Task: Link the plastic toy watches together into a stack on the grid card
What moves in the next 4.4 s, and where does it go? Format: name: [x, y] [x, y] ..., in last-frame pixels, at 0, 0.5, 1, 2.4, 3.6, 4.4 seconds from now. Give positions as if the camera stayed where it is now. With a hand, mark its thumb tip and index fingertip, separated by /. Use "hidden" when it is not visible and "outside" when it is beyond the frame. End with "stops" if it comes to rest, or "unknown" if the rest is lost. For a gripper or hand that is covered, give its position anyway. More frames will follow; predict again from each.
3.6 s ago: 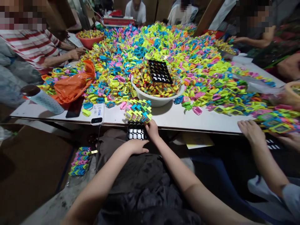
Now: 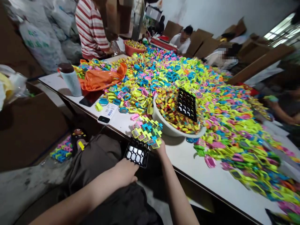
black grid card with stacked toy watches: [143, 140] [141, 145] [142, 151] hidden [147, 146] [145, 145]
pink toy watch: [135, 117] [135, 117] [135, 117] [135, 117] hidden [102, 128]
left hand: [136, 178]/[137, 170] [137, 177]/[137, 171] outside [117, 136]/[121, 137] [133, 121]/[133, 120] [95, 129]/[96, 129]

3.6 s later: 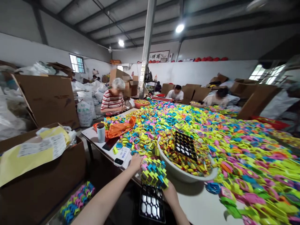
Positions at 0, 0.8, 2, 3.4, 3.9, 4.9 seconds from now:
black grid card with stacked toy watches: [153, 184] [151, 183] [152, 183] [148, 184] [147, 171] [148, 169]
pink toy watch: hidden [121, 164] [123, 199] outside outside [134, 186]
left hand: [143, 163]/[143, 162] [117, 164]/[117, 165] [127, 198]/[125, 193] [143, 197]/[145, 194] [144, 183]/[144, 184] [137, 195]/[139, 194]
right hand: [161, 182]/[159, 179] [158, 179]/[159, 179] [150, 218]/[143, 216] outside outside [144, 204]/[144, 203]

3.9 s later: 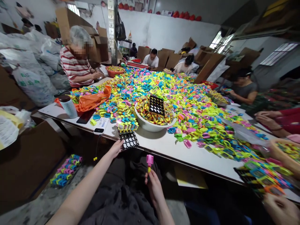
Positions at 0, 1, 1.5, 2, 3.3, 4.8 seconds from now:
pink toy watch: [150, 161] [117, 144] [118, 133] [113, 131] [98, 143] [119, 134]
left hand: [125, 140]/[125, 140] [121, 149]/[122, 148] [119, 136]/[121, 134] [119, 135]/[117, 134] [107, 148]/[106, 145] [122, 137]/[122, 135]
right hand: [149, 172]/[148, 169] [127, 152]/[127, 152] [144, 138]/[145, 134] [145, 138]/[145, 134] [147, 137]/[146, 135] [147, 137]/[146, 136]

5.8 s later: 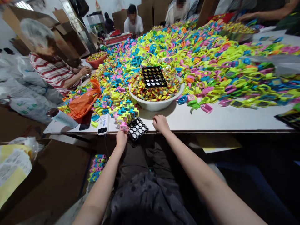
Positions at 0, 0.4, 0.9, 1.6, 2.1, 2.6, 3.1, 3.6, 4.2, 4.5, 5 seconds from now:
black grid card with stacked toy watches: [132, 121] [132, 121] [132, 121] [132, 121] [128, 125] [114, 134] [83, 141] [83, 141] [83, 141] [110, 129] [129, 120]
pink toy watch: [124, 127] [122, 127] [123, 124] [123, 126] [120, 130] [118, 134] [124, 132] [134, 123] stops
pink toy watch: hidden hidden hidden hidden hidden hidden [145, 117] [155, 121] [142, 119] [140, 120] [138, 120]
left hand: [128, 129]/[128, 128] [128, 129]/[128, 128] [129, 128]/[128, 124] [128, 128]/[128, 127] [124, 132]/[124, 131] [120, 137]/[119, 135] [125, 135]/[124, 132] [136, 127]/[135, 126] [126, 129]/[127, 125] [133, 124]/[133, 118] [134, 126]/[133, 120]
right hand: [155, 120]/[154, 119] [155, 120]/[154, 119] [155, 120]/[155, 119] [154, 120]/[154, 119] [154, 120]/[153, 119] [137, 112]/[136, 106] [147, 121]/[148, 119] [148, 129]/[147, 127] [137, 126]/[135, 125] stops

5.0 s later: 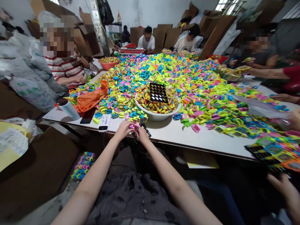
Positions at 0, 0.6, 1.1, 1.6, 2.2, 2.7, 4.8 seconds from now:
left hand: [135, 129]/[134, 124] [135, 129]/[135, 123] [135, 129]/[134, 124] [129, 125]/[130, 120] [118, 118]/[122, 111] [119, 118]/[120, 116] unknown
right hand: [135, 131]/[134, 128] [135, 131]/[135, 129] [134, 130]/[135, 129] [134, 131]/[134, 130] [151, 162]/[148, 156] [152, 167]/[148, 163] [146, 136]/[147, 136]

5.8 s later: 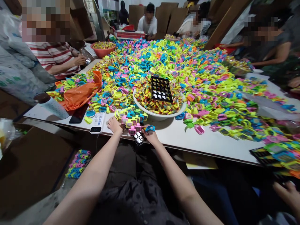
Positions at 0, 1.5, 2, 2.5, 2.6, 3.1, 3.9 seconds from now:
pink toy watch: [132, 130] [125, 131] stops
pink toy watch: [138, 128] [132, 130] stops
right hand: [142, 130]/[141, 128] [135, 134]/[134, 131] [135, 133]/[133, 130] [135, 134]/[134, 130] [135, 134]/[134, 131] [135, 134]/[133, 132] [137, 137]/[136, 133]

